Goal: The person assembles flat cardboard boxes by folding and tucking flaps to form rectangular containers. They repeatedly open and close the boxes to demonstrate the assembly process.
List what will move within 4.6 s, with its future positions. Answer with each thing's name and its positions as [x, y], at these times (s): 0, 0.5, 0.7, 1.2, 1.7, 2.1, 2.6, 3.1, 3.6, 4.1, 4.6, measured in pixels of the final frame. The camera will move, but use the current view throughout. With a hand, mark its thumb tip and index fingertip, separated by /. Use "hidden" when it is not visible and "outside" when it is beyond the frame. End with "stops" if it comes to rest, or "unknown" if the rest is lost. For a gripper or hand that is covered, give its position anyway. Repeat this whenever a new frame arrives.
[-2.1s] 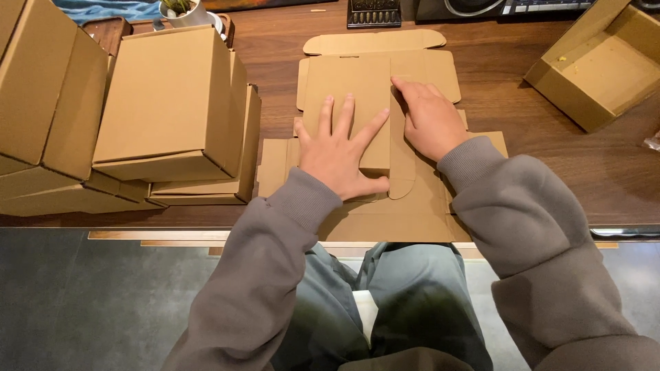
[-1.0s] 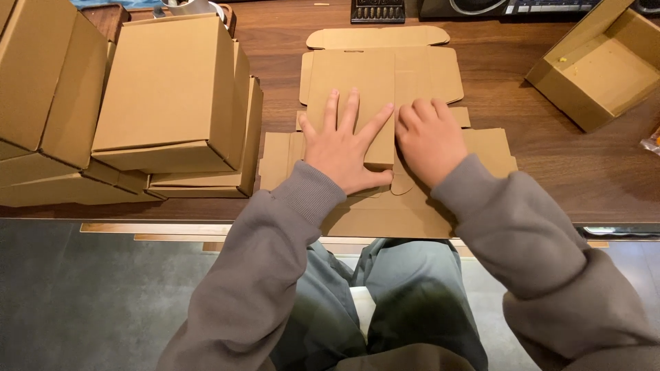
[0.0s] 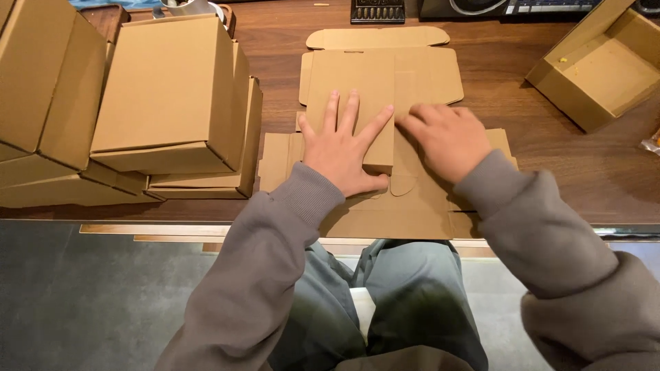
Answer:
brown cardboard mailer box: [356, 113] [356, 114] [356, 114] [355, 115] [355, 113] [357, 114] [358, 114] [368, 123] [373, 110] [379, 131] [381, 128]
stack of flat cardboard box blanks: [402, 157] [402, 157] [402, 157] [402, 157] [402, 157] [402, 157] [402, 157] [429, 157] [400, 181] [393, 181] [393, 181]
left hand: [382, 182]/[392, 109] [387, 184]/[391, 109] [388, 185]/[391, 110] [388, 188]/[392, 109] [387, 185]/[390, 107] [373, 175]/[386, 109] [367, 176]/[380, 114] [370, 186]/[369, 123] [344, 146]/[305, 73] [332, 133]/[314, 114] [335, 129]/[307, 91]
right hand: [419, 143]/[404, 129] [412, 100]/[405, 90] [406, 97]/[400, 77] [403, 95]/[404, 86] [405, 142]/[405, 129] [400, 171]/[401, 144] [418, 180]/[404, 149] [383, 202]/[385, 195] [377, 184]/[433, 128] [423, 116]/[437, 102] [415, 114]/[432, 76]

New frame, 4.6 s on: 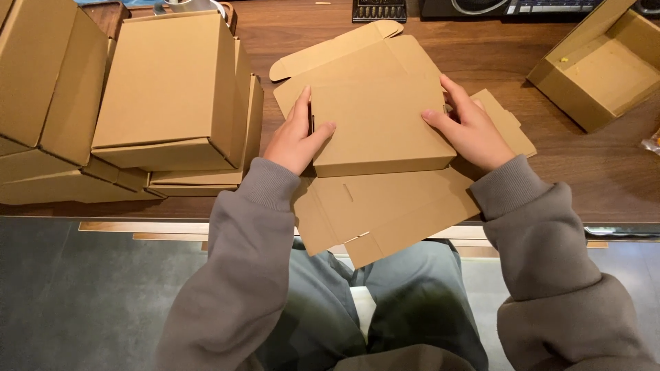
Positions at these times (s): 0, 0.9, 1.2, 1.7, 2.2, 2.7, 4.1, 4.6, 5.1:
brown cardboard mailer box: [379, 126] [377, 126] [376, 125] [375, 124] [380, 123] [376, 116] [368, 128] [381, 146] [387, 179]
left hand: [334, 126]/[306, 88] [335, 127]/[305, 112] [333, 125]/[304, 113] [334, 126]/[308, 114] [330, 108]/[315, 93] [331, 95]/[317, 81] [342, 129]/[300, 97] [320, 169]/[285, 121] [280, 223]/[283, 187]
right hand: [414, 112]/[431, 75] [423, 113]/[451, 98] [420, 112]/[450, 104] [423, 110]/[450, 106] [422, 119]/[464, 107] [417, 128]/[470, 110] [401, 121]/[442, 95] [438, 160]/[479, 105] [516, 207]/[488, 171]

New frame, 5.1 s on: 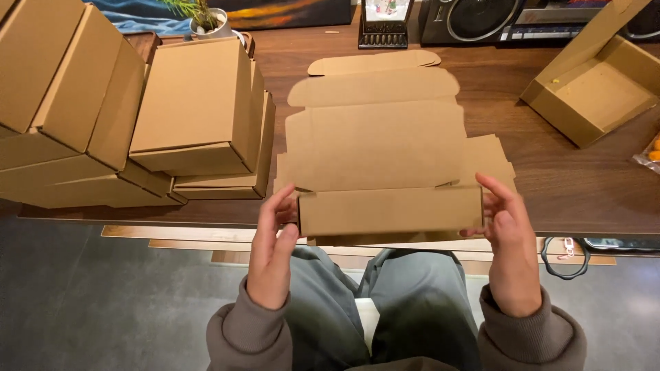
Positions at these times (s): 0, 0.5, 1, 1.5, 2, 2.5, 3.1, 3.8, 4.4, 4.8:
brown cardboard mailer box: [387, 185] [380, 137] [376, 124] [376, 121] [375, 135] [377, 141] [372, 140] [359, 146] [372, 112] [364, 134]
left hand: [291, 223]/[294, 192] [309, 179]/[313, 154] [323, 170]/[317, 148] [336, 88]/[315, 32] [338, 152]/[342, 145] [338, 180]/[346, 162] [329, 174]/[345, 161] [335, 157]/[300, 133] [340, 134]/[316, 96] [327, 107]/[304, 103]
right hand: [503, 211]/[480, 180] [478, 162]/[450, 145] [446, 153]/[440, 134] [463, 83]/[484, 24] [409, 154]/[403, 129] [409, 179]/[393, 156] [390, 124]/[402, 92] [376, 146]/[406, 137] [383, 108]/[398, 90] [370, 135]/[374, 123]

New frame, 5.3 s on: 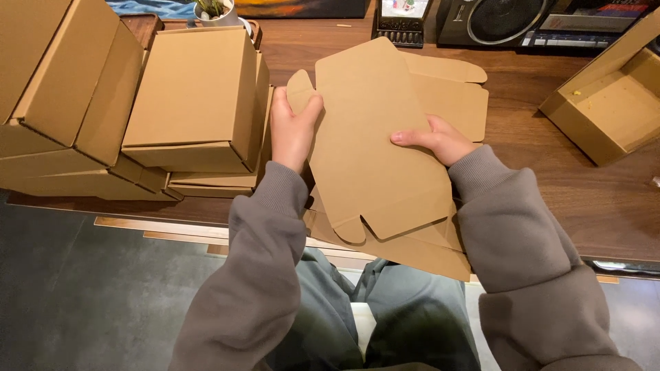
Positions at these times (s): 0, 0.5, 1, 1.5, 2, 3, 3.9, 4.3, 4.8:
brown cardboard mailer box: [376, 142] [376, 130] [376, 129] [381, 177] [382, 197] [395, 119] [394, 124] [395, 134] [392, 144]
left hand: [320, 101]/[310, 95] [347, 159]/[327, 132] [362, 199]/[339, 175] [290, 135]/[293, 127] [328, 158]/[329, 148] [301, 118]/[298, 91] [318, 124]/[323, 117] [314, 131]/[319, 110] [336, 175]/[329, 125]
right hand: [383, 143]/[385, 131] [390, 135]/[400, 124] [395, 131]/[406, 120] [402, 169]/[391, 150] [417, 168]/[391, 150] [497, 88]/[481, 55] [463, 94]/[460, 78] [468, 94]/[457, 88] [446, 111]/[446, 91]

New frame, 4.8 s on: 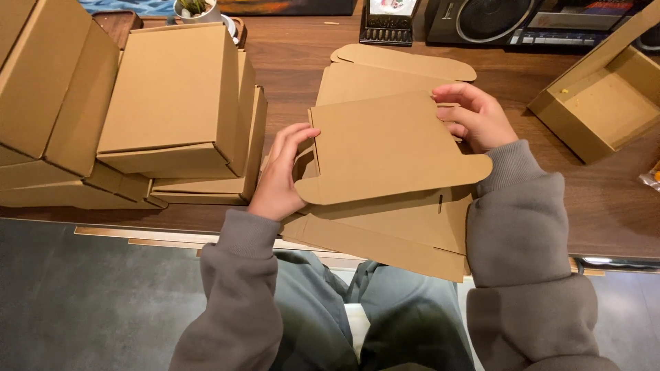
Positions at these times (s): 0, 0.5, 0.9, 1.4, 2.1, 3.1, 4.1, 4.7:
brown cardboard mailer box: [384, 147] [388, 150] [388, 153] [378, 115] [378, 112] [386, 124] [388, 132] [387, 129]
left hand: [327, 181]/[319, 130] [329, 191]/[324, 137] [329, 202]/[326, 140] [315, 163]/[309, 120] [323, 146]/[279, 91] [326, 148]/[293, 119] [324, 160]/[296, 140] [323, 148]/[289, 93]
right hand: [437, 113]/[438, 93] [441, 115]/[442, 89] [443, 120]/[442, 95] [456, 107]/[438, 87] [432, 106]/[476, 38] [488, 83]/[476, 86] [484, 94]/[476, 66] [478, 93]/[471, 64]

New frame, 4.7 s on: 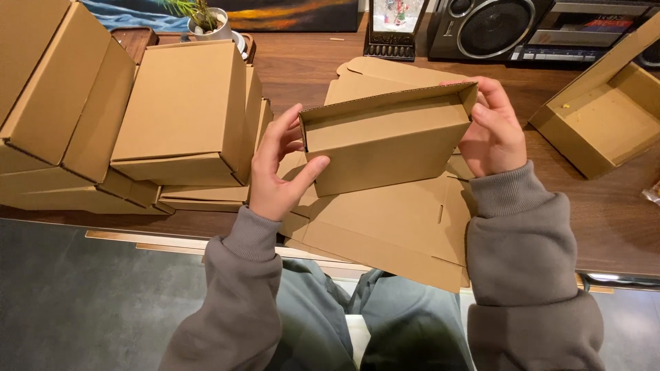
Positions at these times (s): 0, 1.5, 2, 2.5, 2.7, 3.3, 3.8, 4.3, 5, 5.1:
brown cardboard mailer box: [387, 141] [381, 139] [378, 136] [377, 135] [380, 141] [396, 171] [389, 167] [396, 199] [151, 98] [151, 98]
left hand: [324, 158]/[292, 106] [319, 129]/[303, 107] [315, 117]/[317, 96] [313, 117]/[312, 108] [315, 129]/[313, 120] [372, 161]/[325, 163] [371, 157]/[318, 161] [331, 215]/[309, 211] [234, 171]/[222, 139] [240, 172]/[225, 139]
right hand: [475, 108]/[468, 80] [443, 115]/[460, 80] [437, 102]/[448, 79] [442, 103]/[454, 86] [453, 108]/[463, 94] [432, 137]/[470, 139] [398, 140]/[461, 131] [468, 213]/[486, 181] [422, 248]/[426, 232] [416, 246]/[424, 225]

